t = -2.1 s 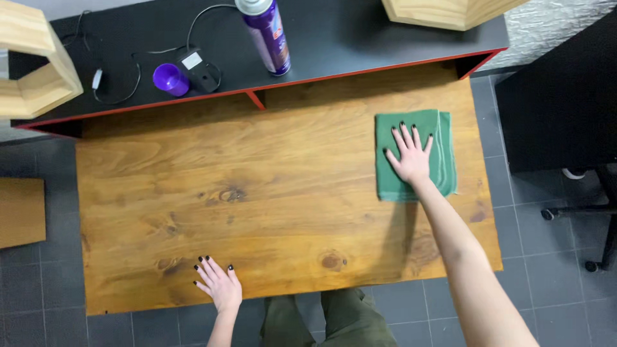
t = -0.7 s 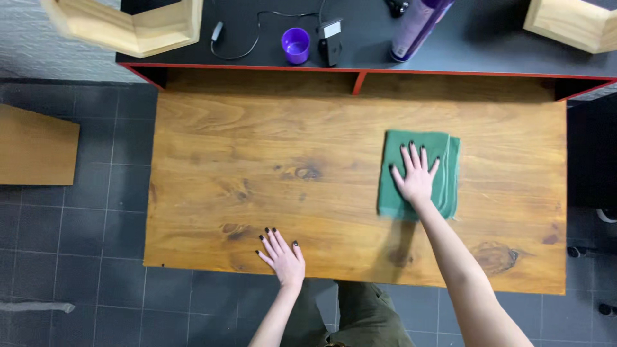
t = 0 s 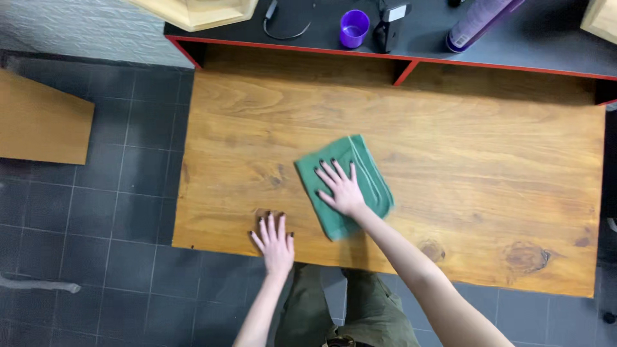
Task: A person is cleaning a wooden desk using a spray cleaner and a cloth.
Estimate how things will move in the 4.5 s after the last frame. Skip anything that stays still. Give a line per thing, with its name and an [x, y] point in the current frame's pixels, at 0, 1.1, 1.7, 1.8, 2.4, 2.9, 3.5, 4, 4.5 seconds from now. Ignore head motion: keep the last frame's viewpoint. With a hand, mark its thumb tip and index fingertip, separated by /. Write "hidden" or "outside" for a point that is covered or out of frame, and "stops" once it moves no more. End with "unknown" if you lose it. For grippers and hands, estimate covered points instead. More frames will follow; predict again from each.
folded green cloth: [344, 186] [281, 152] [332, 208] [325, 186] [223, 137] [278, 197] [226, 186] [227, 231] [232, 227]
left hand: [290, 236]/[283, 215] [237, 228]/[225, 210] [233, 230]/[222, 213] [233, 229]/[222, 213] [231, 229]/[218, 212] [208, 249]/[208, 238] [185, 261]/[187, 252] [214, 245]/[205, 231] [258, 225]/[242, 204]
right hand: [318, 193]/[316, 171] [255, 155]/[254, 133] [308, 207]/[309, 184] [301, 185]/[304, 163] [196, 145]/[193, 123] [258, 211]/[251, 190] [204, 193]/[198, 172] [220, 238]/[212, 222] [424, 71]/[436, 53]

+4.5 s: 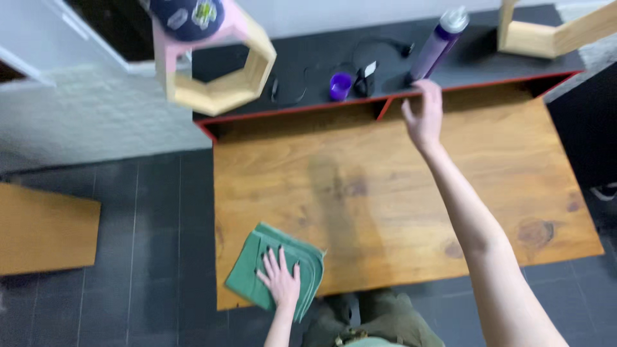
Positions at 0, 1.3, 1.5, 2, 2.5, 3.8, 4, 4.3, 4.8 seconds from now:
purple spray can: [437, 46] [521, 94] [444, 152] [417, 167] [429, 155] [390, 218] [379, 213] [339, 257] [319, 160]
left hand: [298, 262]/[280, 245] [300, 261]/[284, 244] [299, 261]/[283, 244] [301, 262]/[284, 245] [301, 262]/[284, 246] [298, 264]/[284, 248] [291, 265]/[277, 249] [278, 265]/[261, 252] [278, 264]/[261, 251]
right hand: [406, 101]/[411, 88] [576, 83]/outside [489, 143]/[533, 114] [453, 158]/[492, 137] [473, 147]/[503, 140] [381, 196]/[382, 165] [367, 202]/[364, 165] [341, 277]/[313, 266] [293, 166]/[283, 140]

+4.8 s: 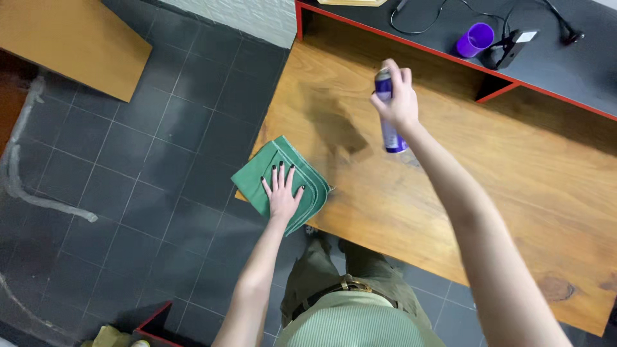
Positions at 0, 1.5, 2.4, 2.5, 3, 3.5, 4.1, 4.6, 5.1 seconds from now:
purple spray can: [389, 110] [474, 218] [509, 244] [536, 223] [522, 226] [560, 248] [531, 283] outside outside
left hand: [302, 187]/[293, 167] [305, 187]/[298, 167] [328, 194]/[323, 176] [329, 194]/[324, 177] [331, 196]/[326, 177] [334, 196]/[328, 178] [339, 194]/[329, 178] [338, 195]/[328, 179] [332, 192]/[322, 175]
right hand: [374, 100]/[381, 65] [453, 223]/[435, 208] [498, 257]/[474, 245] [520, 227]/[503, 207] [532, 212]/[549, 187] [571, 239]/[583, 210] [543, 278]/[546, 248] outside outside

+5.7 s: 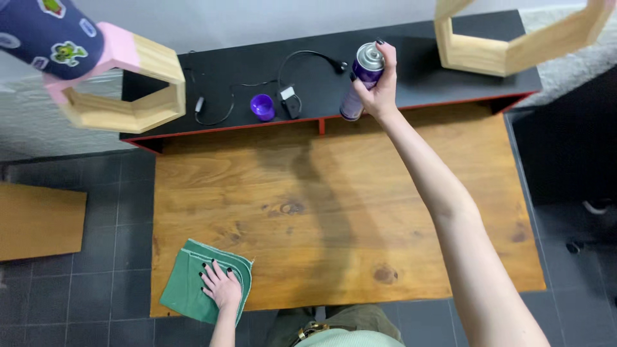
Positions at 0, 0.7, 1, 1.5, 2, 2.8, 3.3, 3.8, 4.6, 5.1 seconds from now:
folded green cloth: [206, 282] [206, 282] [206, 282] [206, 282] [206, 282] [273, 247] [282, 248] [317, 225] [285, 257] [311, 199]
purple spray can: [362, 82] [330, 76] [330, 78] [328, 79] [329, 74] [333, 81] stops
right hand: [358, 77]/[378, 45] [320, 71]/[332, 41] [317, 71]/[330, 42] [317, 73]/[329, 45] [316, 71]/[332, 37] [289, 244]/[280, 230] [251, 265]/[250, 240] [293, 230]/[300, 206] [257, 271]/[255, 245] [288, 202]/[294, 179]

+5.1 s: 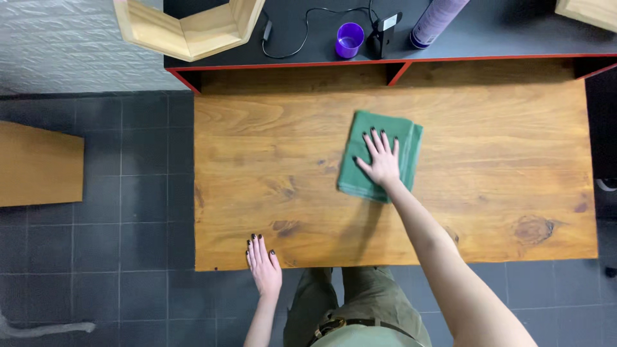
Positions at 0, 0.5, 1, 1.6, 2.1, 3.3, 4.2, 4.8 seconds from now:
folded green cloth: [380, 157] [322, 173] [349, 200] [250, 183] [291, 209] [229, 184] [265, 257] [220, 242]
left hand: [271, 253]/[259, 237] [270, 253]/[259, 236] [270, 254]/[259, 237] [268, 257]/[256, 241] [262, 260]/[253, 243] [251, 266]/[252, 253] [212, 269]/[197, 257] [190, 276]/[184, 263]
right hand: [355, 159]/[364, 134] [301, 178]/[304, 153] [342, 198]/[344, 173] [252, 186]/[248, 160] [305, 207]/[302, 181] [257, 176]/[254, 151] [292, 248]/[280, 225] [226, 240]/[216, 215]

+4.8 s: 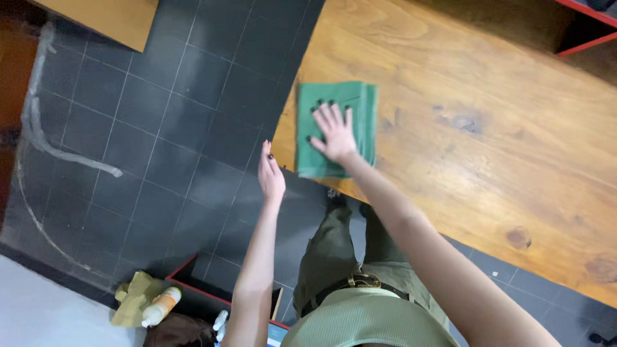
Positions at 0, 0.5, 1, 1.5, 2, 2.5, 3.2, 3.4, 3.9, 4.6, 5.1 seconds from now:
folded green cloth: [336, 130] [377, 168] [315, 129] [320, 150] [411, 157] [378, 171] [474, 155] [451, 168] [527, 222] [499, 219] [601, 239]
left hand: [269, 156]/[266, 141] [247, 151]/[254, 141] [247, 154]/[257, 144] [249, 156]/[255, 147] [273, 147]/[268, 141] [288, 154]/[273, 144] [296, 152]/[277, 143] [295, 152]/[275, 143] [334, 158]/[320, 143] [435, 199]/[439, 177] [452, 202]/[457, 181]
right hand: [309, 139]/[312, 110] [355, 178]/[350, 158] [291, 145]/[286, 116] [305, 161]/[292, 144] [390, 153]/[407, 133] [355, 178]/[354, 157] [450, 145]/[471, 127] [425, 161]/[438, 141] [497, 216]/[508, 196] [472, 217]/[480, 196] [580, 219]/[608, 209]

